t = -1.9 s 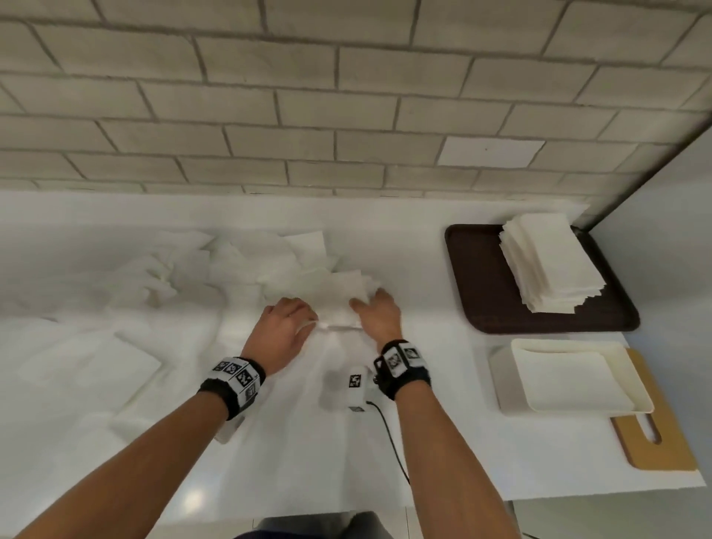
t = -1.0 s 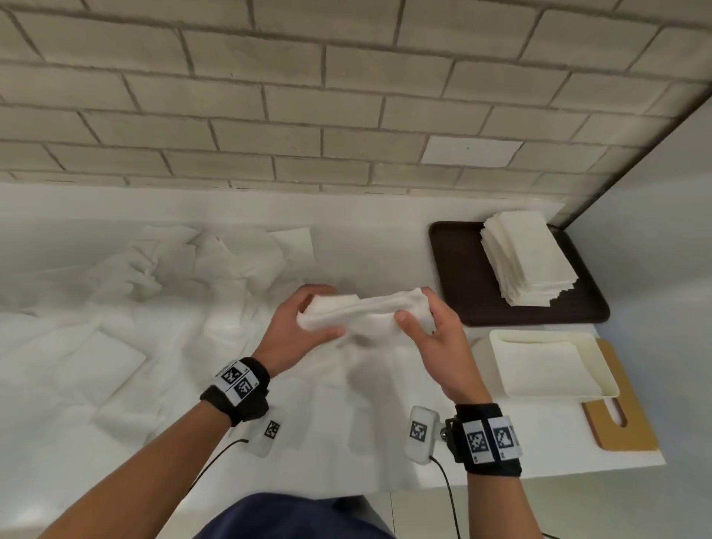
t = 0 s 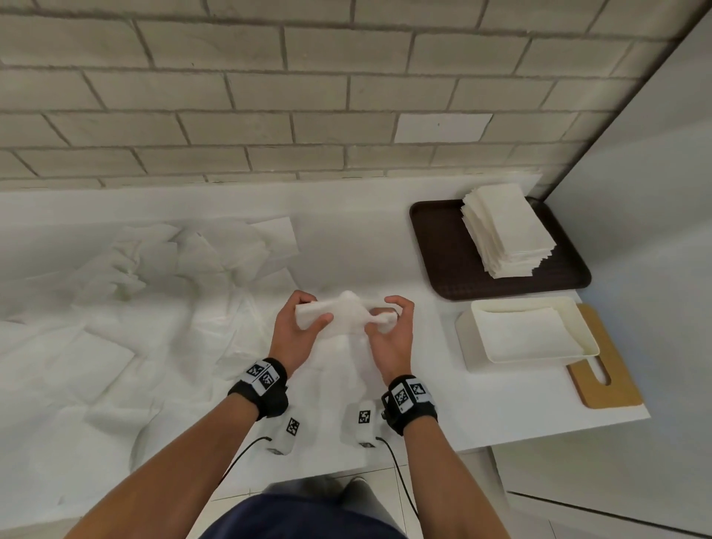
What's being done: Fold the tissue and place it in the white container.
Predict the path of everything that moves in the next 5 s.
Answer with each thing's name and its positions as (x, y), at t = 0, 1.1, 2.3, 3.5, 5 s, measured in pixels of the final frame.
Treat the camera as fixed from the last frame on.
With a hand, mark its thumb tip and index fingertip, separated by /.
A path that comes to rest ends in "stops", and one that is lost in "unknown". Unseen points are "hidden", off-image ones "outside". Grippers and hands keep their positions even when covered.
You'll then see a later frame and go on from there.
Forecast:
white tissue stack: (347, 313) (486, 301) (529, 332) stops
white tissue stack: hidden hidden (286, 327) (330, 278) (291, 285)
left hand: (330, 316)/(316, 307) (496, 271)/(469, 265) (296, 313)/(268, 272) (278, 247)/(267, 224) (268, 260)/(272, 253)
right hand: (372, 331)/(388, 301) (489, 329)/(529, 281) (311, 359)/(335, 318) (355, 246)/(364, 239) (364, 275)/(382, 275)

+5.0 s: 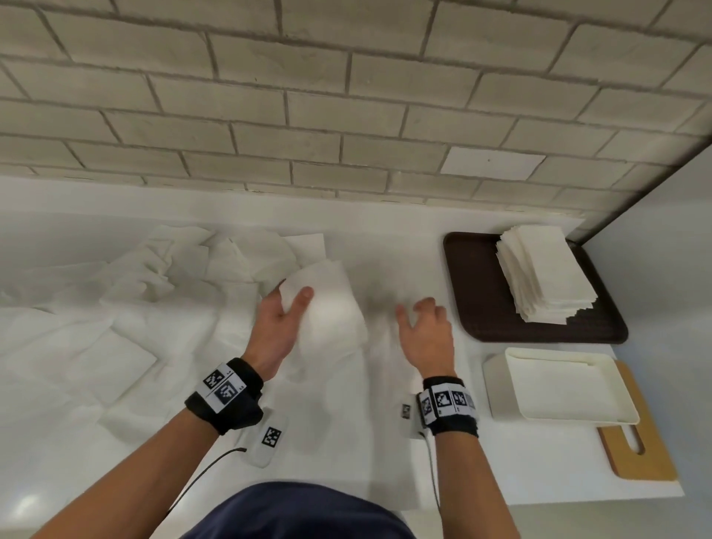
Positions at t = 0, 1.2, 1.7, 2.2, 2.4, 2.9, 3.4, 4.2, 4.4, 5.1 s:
white tissue stack: (326, 313) (345, 333) (353, 325) (350, 325) (377, 316) (562, 370) (553, 382) (616, 400) (575, 407) (575, 407)
left hand: (307, 286)/(310, 278) (341, 294)/(338, 281) (326, 331)/(327, 313) (329, 326)/(335, 318) (343, 314)/(337, 306) (467, 370)/(466, 363) (419, 431)/(423, 425) (491, 429)/(497, 421) (566, 424)/(559, 404) (369, 409)/(370, 405)
right hand: (397, 308)/(414, 308) (346, 329)/(366, 293) (383, 339)/(384, 305) (389, 340)/(379, 314) (408, 328)/(409, 318) (606, 376)/(608, 366) (602, 397)/(611, 367) (534, 410)/(532, 409) (565, 383)/(565, 387) (426, 404)/(429, 399)

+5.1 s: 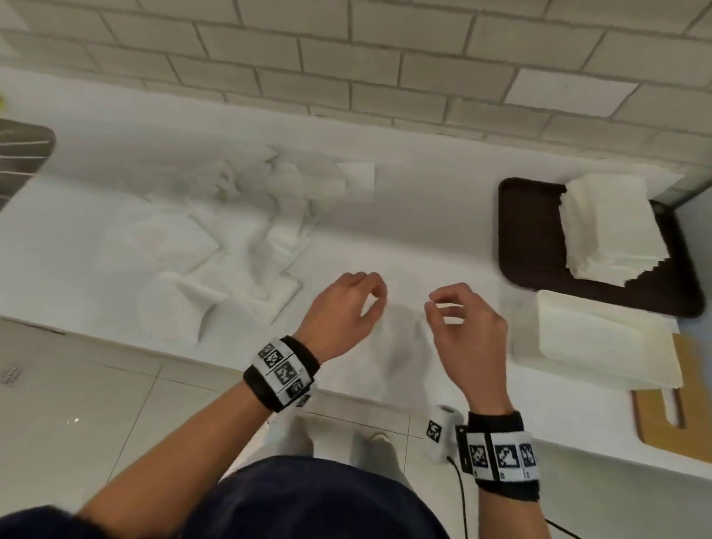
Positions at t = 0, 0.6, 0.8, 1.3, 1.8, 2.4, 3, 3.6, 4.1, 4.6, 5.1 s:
white tissue stack: hidden hidden hidden (229, 269) (216, 270) (197, 253) (264, 283) (216, 233) (200, 248) (227, 246) (231, 245)
left hand: (380, 302)/(381, 299) (195, 306)/(169, 289) (216, 294)/(210, 281) (227, 281)/(232, 275) (206, 274)/(210, 265) (189, 246)/(195, 228) (256, 259)/(275, 267) (199, 234)/(210, 225) (191, 237)/(198, 230) (209, 226)/(228, 224) (207, 209)/(237, 219)
right hand: (432, 304)/(435, 299) (261, 294)/(266, 284) (282, 265)/(283, 251) (293, 312)/(316, 306) (280, 319)/(306, 304) (269, 310)/(273, 314) (276, 256)/(290, 263) (289, 256)/(317, 262) (266, 214)/(276, 209) (232, 215)/(249, 220) (252, 215)/(259, 214)

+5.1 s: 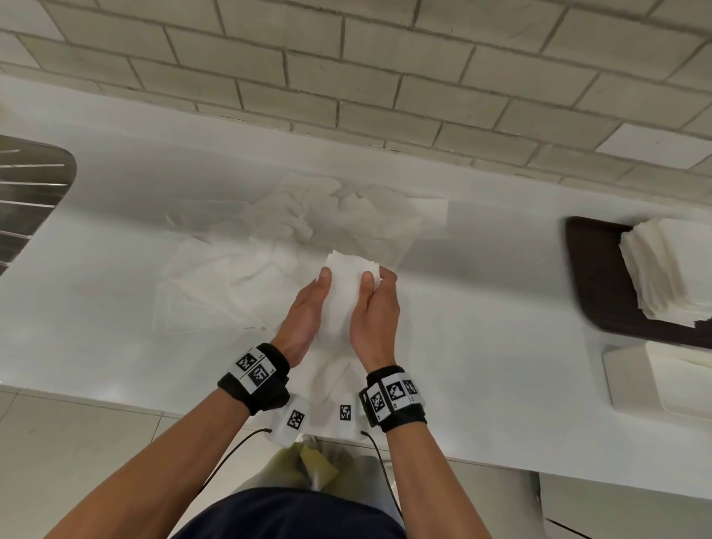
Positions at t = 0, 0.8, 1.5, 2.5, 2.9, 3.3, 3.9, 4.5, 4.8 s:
white tissue stack: (346, 306) (282, 280) (364, 278) (400, 276) (423, 283) (435, 261) (470, 290) stops
single white tissue: hidden hidden hidden hidden hidden hidden hidden (371, 204) (366, 238)
left hand: (331, 270)/(351, 277) (267, 255)/(276, 277) (363, 248)/(370, 245) (375, 239)/(393, 242) (386, 250)/(407, 256) (423, 251)/(425, 239) (403, 228)/(397, 205) (373, 193)/(368, 195) (357, 215)/(378, 208)
right hand: (372, 273)/(370, 268) (326, 341)/(327, 343) (410, 253)/(416, 256) (424, 252)/(430, 247) (452, 244)/(451, 231) (451, 254)/(471, 239) (469, 275)/(478, 265) (397, 223)/(402, 218) (512, 208)/(514, 194)

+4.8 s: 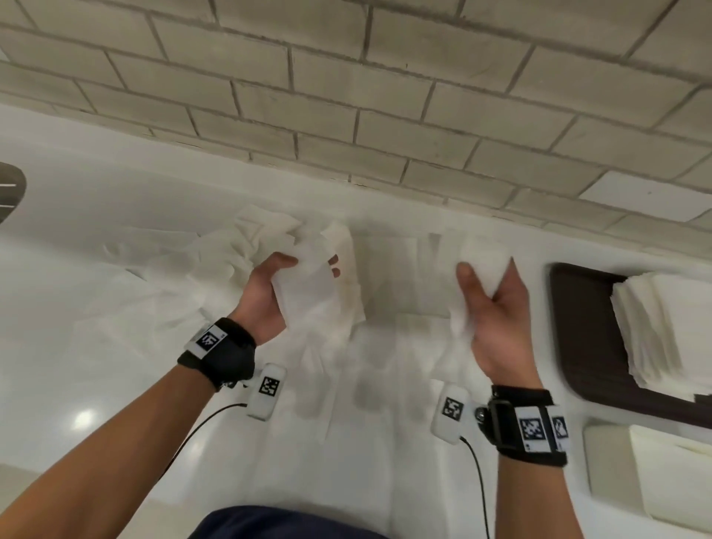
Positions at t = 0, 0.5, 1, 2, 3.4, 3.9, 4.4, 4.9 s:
single white tissue: (306, 289) (342, 310) (390, 341) hidden hidden hidden hidden hidden
left hand: (295, 263)/(323, 254) (337, 283)/(368, 283) (408, 349)/(411, 335) (349, 261)/(348, 244) (387, 327)/(360, 345) (352, 334)/(339, 342) (422, 329)/(424, 303) (361, 318)/(341, 291)
right hand: (464, 269)/(470, 251) (429, 322)/(443, 311) (417, 307)/(420, 311) (429, 318)/(443, 314) (434, 303)/(438, 316) (458, 362)/(464, 346) (442, 333)/(445, 329) (447, 376)/(468, 371)

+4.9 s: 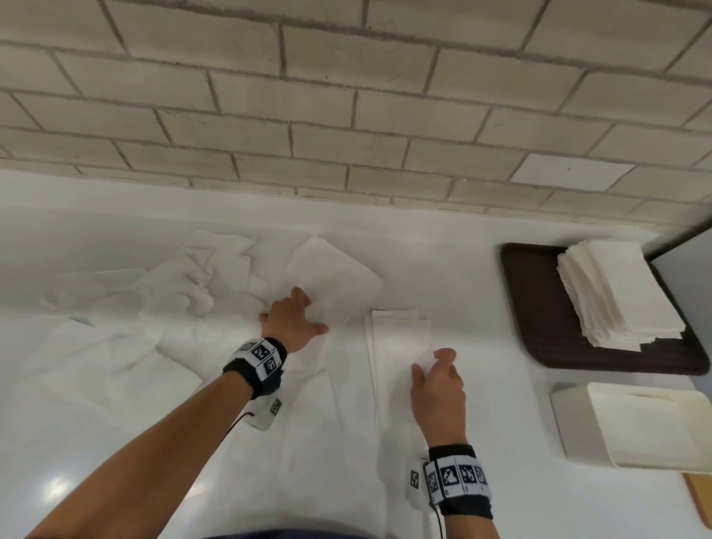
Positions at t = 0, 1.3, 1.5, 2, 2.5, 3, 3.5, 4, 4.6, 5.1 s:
white tissue stack: (398, 356) (398, 356) (398, 356) (398, 356) (398, 356) (398, 356) (398, 356) (398, 356) (402, 363) (366, 357)
single white tissue: (334, 278) (373, 268) (390, 292) hidden hidden hidden hidden hidden hidden hidden
single white tissue: hidden (347, 299) (357, 331) (319, 330) (343, 351) (330, 362) (306, 360) (383, 354) hidden hidden
left hand: (327, 327)/(304, 303) (284, 311)/(268, 278) (314, 312)/(336, 305) (325, 317)/(326, 308) (340, 308)/(331, 336) (346, 290)/(363, 305) (314, 329)/(323, 321) (376, 332)/(385, 304) (375, 364)/(378, 338) (371, 362)/(336, 298)
right hand: (417, 368)/(436, 360) (402, 268)/(402, 253) (416, 293)/(408, 285) (425, 350)/(432, 351) (371, 347)/(356, 322) (394, 358)/(408, 370) (428, 361)/(436, 366) (456, 381)/(455, 365) (421, 373)/(438, 366) (380, 375)/(384, 358)

